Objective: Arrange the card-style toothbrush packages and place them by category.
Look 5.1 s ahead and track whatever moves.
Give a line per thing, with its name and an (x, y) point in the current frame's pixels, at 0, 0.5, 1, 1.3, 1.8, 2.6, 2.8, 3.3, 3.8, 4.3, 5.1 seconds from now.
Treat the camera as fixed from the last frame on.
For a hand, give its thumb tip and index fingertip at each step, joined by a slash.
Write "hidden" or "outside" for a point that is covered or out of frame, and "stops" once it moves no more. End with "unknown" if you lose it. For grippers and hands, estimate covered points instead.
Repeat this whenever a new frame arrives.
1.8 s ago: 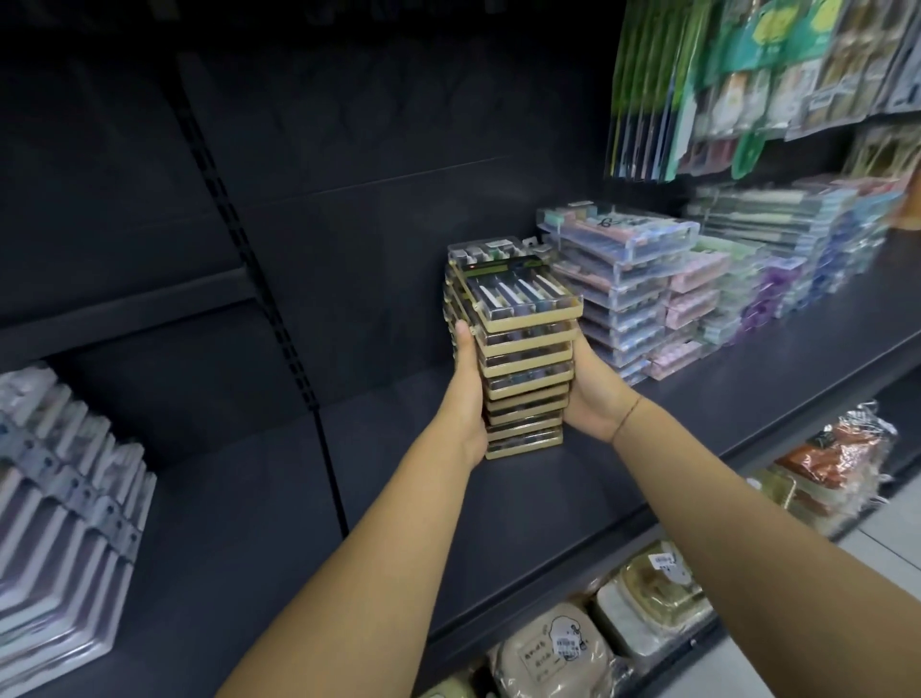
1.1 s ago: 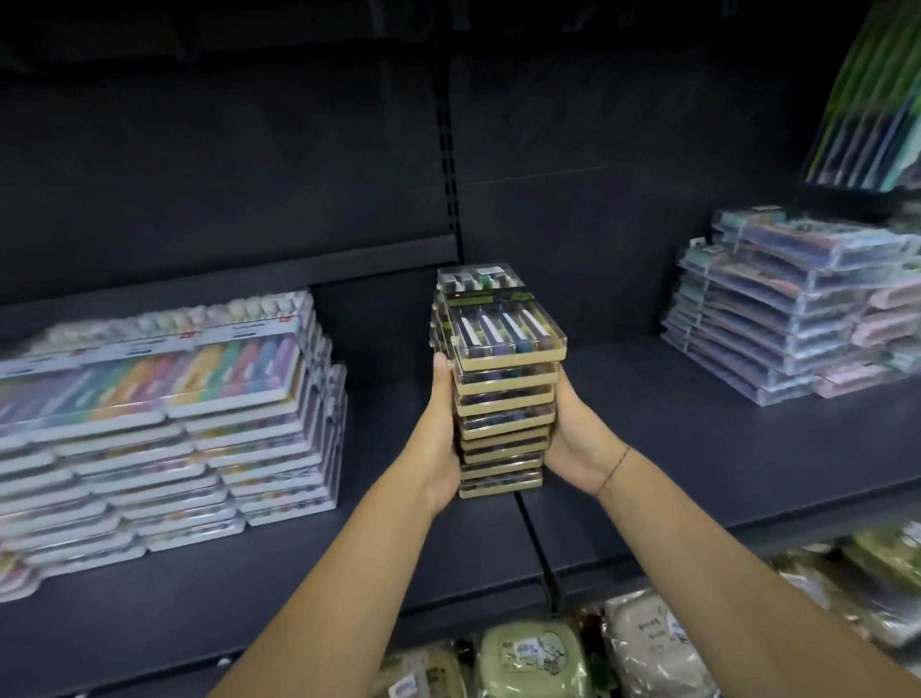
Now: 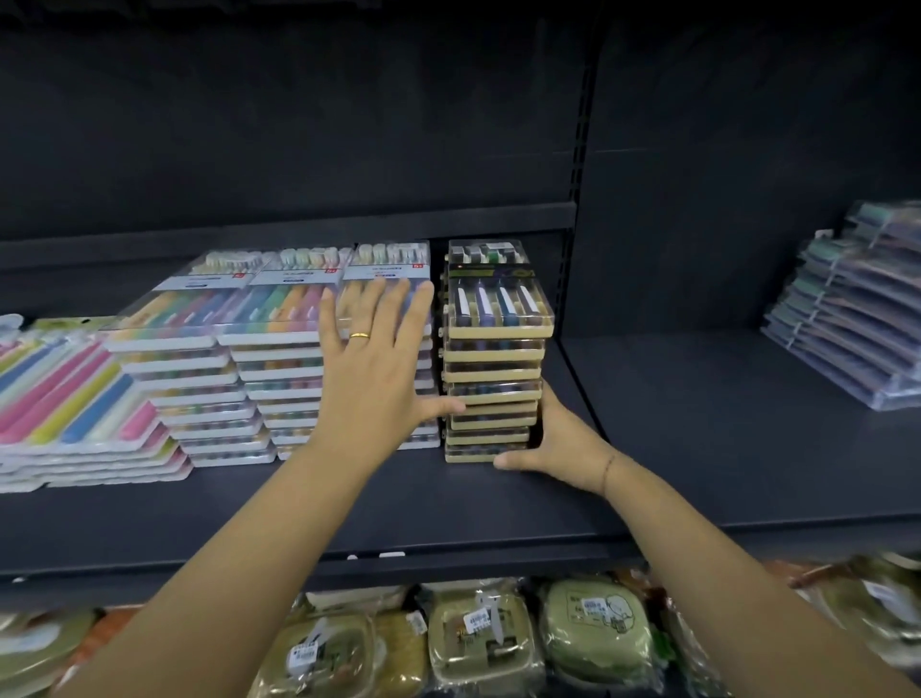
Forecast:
left hand: (461, 407)/(411, 297) (482, 474)/(460, 432) (474, 474)/(444, 417) (480, 482)/(448, 410) (480, 486)/(449, 412) (444, 388)/(450, 399) (452, 386)/(449, 399) (449, 377)/(433, 365) (451, 379)/(436, 355) (438, 386)/(433, 358) (428, 370)/(403, 324)
right hand: (489, 461)/(507, 370) (490, 444)/(514, 355) (490, 422)/(499, 379) (495, 398)/(500, 382) (492, 424)/(501, 393) (493, 377)/(505, 362) (491, 377)/(506, 364) (493, 348)/(521, 314) (495, 346)/(506, 317) (505, 359)/(510, 322) (511, 319)/(541, 276)

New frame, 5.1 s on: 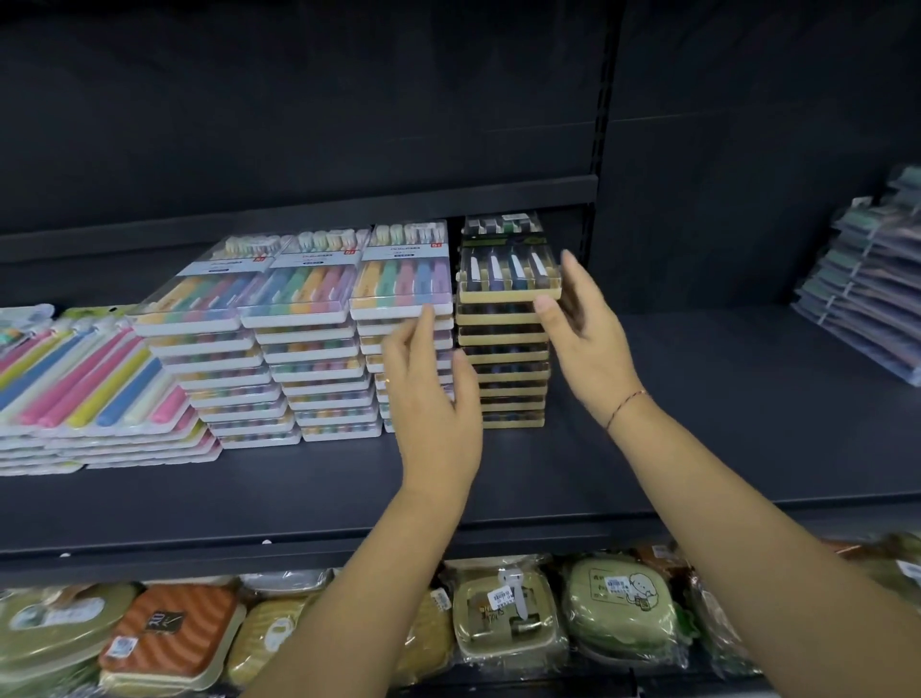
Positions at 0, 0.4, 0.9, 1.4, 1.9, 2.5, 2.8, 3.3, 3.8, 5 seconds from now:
left hand: (451, 349)/(425, 302) (466, 310)/(447, 273) (465, 303)/(449, 272) (465, 305)/(450, 274) (467, 309)/(449, 273) (471, 297)/(451, 272) (466, 289)/(450, 274) (508, 307)/(478, 272) (855, 374)/(806, 327) outside/(910, 328)
right hand: (534, 295)/(564, 251) (518, 289)/(526, 246) (560, 246)/(541, 242) (526, 206)/(500, 238) (545, 220)/(495, 262) (538, 246)/(497, 289) (556, 230)/(528, 228) (560, 272)/(562, 246) outside outside

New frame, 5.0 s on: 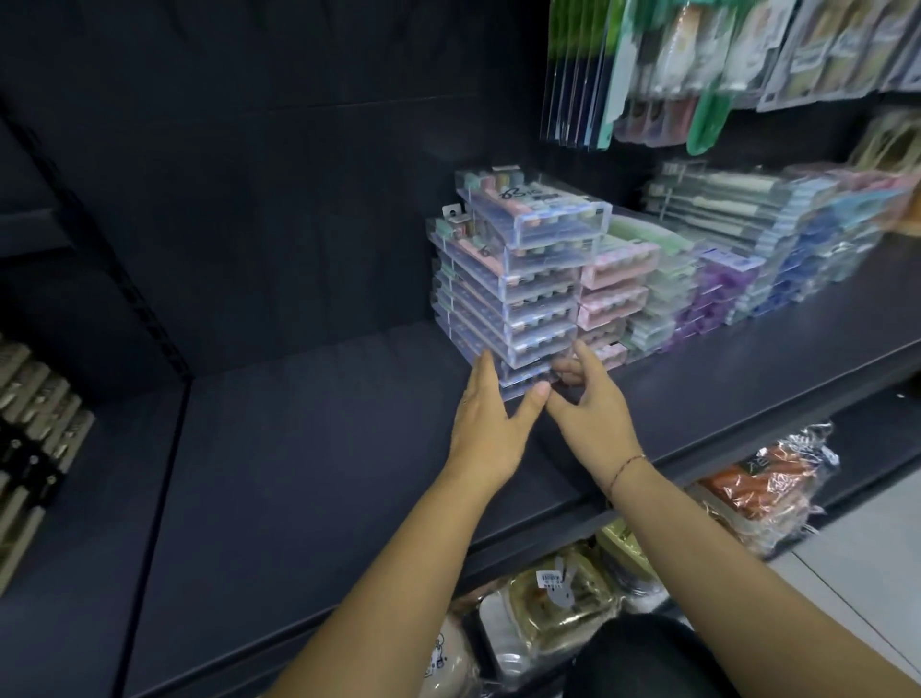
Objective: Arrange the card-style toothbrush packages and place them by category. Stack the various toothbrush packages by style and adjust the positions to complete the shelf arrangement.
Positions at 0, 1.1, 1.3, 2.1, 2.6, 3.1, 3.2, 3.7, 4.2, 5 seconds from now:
stack of clear blue toothbrush packs: (521, 285) (491, 288) (490, 288) (476, 300) (395, 324) (148, 411) (116, 420) (62, 431) (73, 421) (58, 407)
left hand: (545, 378)/(486, 342) (509, 360)/(442, 333) (507, 361)/(445, 332) (441, 259)/(496, 296) (309, 262)/(396, 299) outside/(114, 376) outside/(69, 378) (20, 547)/outside (41, 578)/outside outside
right hand: (538, 384)/(571, 334) (534, 296)/(515, 298) (578, 267)/(532, 283) (509, 241)/(446, 282) (421, 244)/(354, 298) (153, 317)/(65, 388) (108, 327)/(25, 401) (29, 330)/(57, 395) (61, 367)/(50, 402) (49, 540)/(117, 440)

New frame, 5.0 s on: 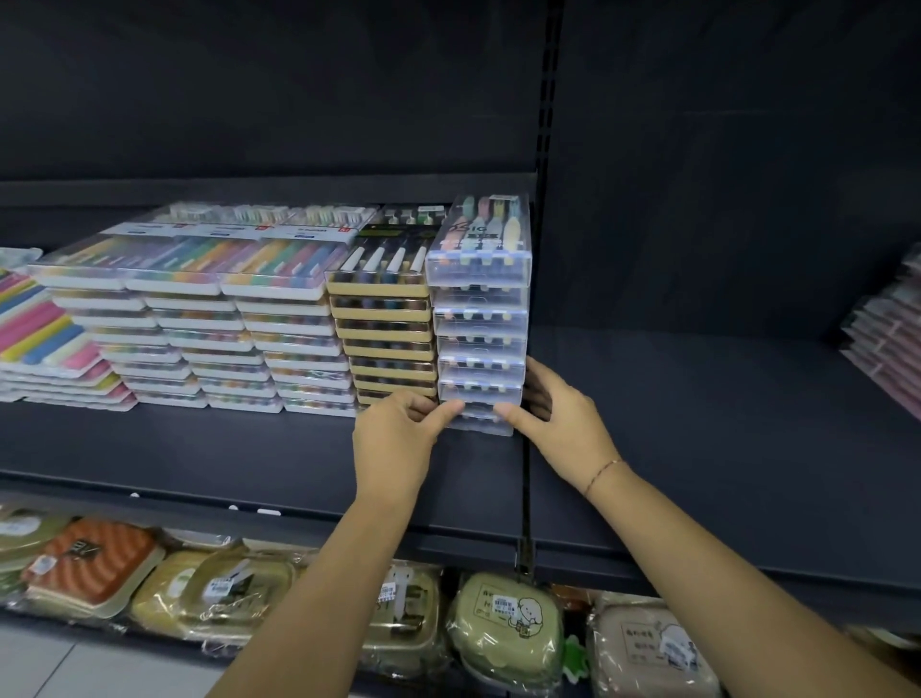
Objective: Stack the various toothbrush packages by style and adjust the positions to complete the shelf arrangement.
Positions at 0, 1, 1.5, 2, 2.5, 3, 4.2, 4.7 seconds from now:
left hand: (459, 395)/(439, 413) (470, 314)/(411, 258) (485, 296)/(431, 226) (468, 267)/(431, 225) (454, 277)/(427, 235) (519, 370)/(463, 297) (527, 372)/(478, 303) (524, 343)/(469, 274)
right hand: (491, 407)/(518, 354) (506, 303)/(546, 256) (491, 290)/(519, 232) (488, 297)/(546, 228) (480, 291)/(530, 226) (559, 247)/(538, 262) (542, 226)/(503, 248) (546, 211)/(511, 225)

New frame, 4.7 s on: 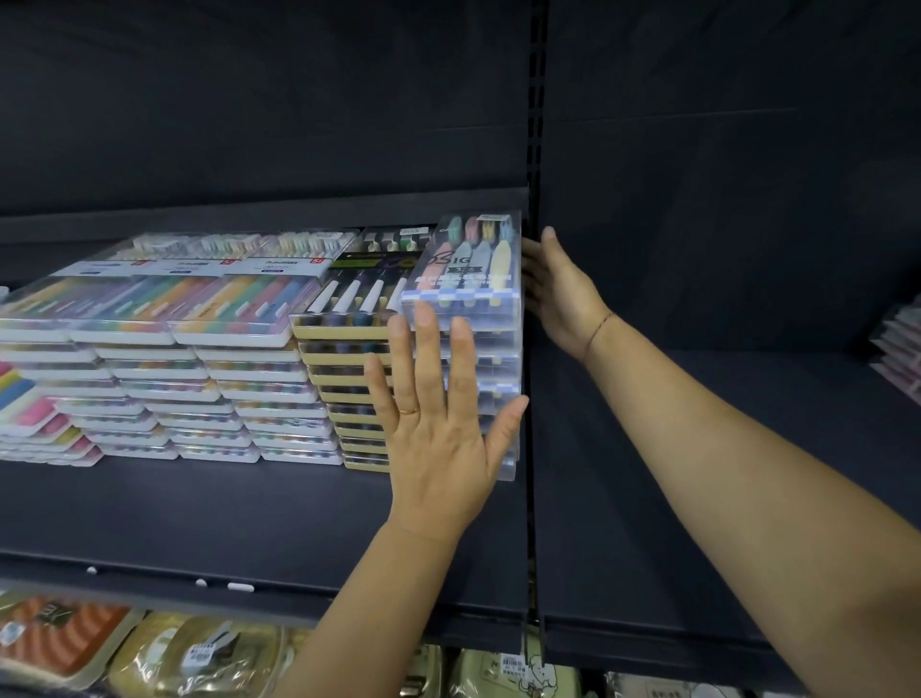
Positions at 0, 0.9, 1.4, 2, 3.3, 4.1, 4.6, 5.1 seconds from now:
stack of clear blue toothbrush packs: (469, 337) (467, 342) (473, 341) (468, 339) (468, 336) (465, 338) (444, 362) (444, 362)
left hand: (520, 387)/(452, 316) (545, 495)/(493, 402) (537, 489)/(501, 398) (535, 524)/(479, 438) (513, 506)/(486, 480) (476, 480)/(463, 455) (727, 509)/(700, 463) outside
right hand: (540, 229)/(503, 244) (537, 264)/(503, 275) (524, 264)/(486, 283) (530, 303)/(504, 325) (527, 309)/(495, 332) (539, 331)/(503, 346) (877, 363)/(832, 354) outside

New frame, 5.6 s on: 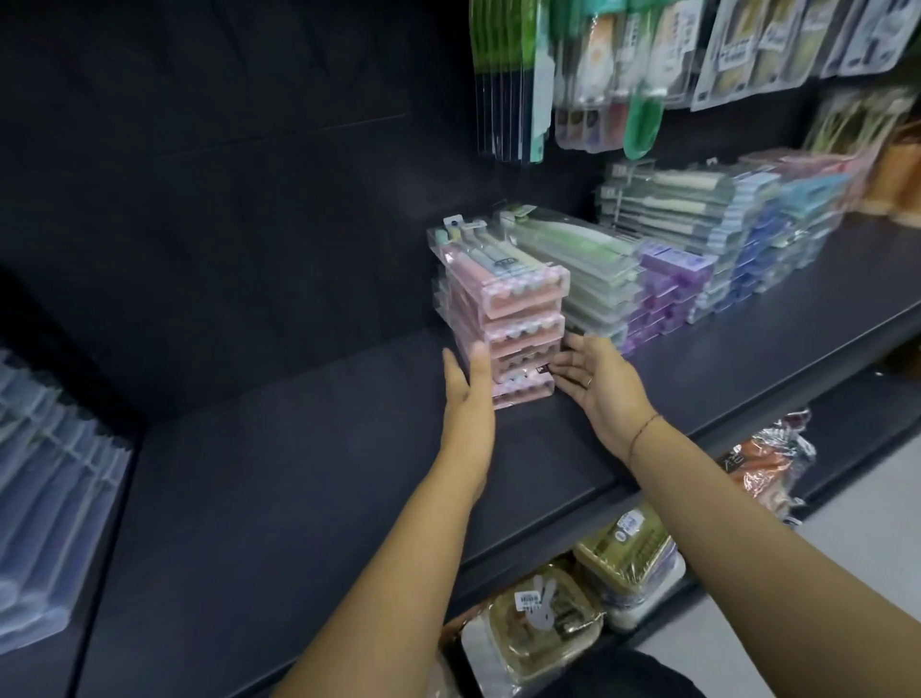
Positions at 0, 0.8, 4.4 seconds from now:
stack of pink toothbrush packs: (504, 317) (438, 340) (77, 473)
left hand: (484, 332)/(455, 340) (402, 307)/(463, 320) (121, 606)/(128, 578)
right hand: (576, 335)/(550, 337) (478, 275)/(424, 309) (148, 349)/(141, 377)

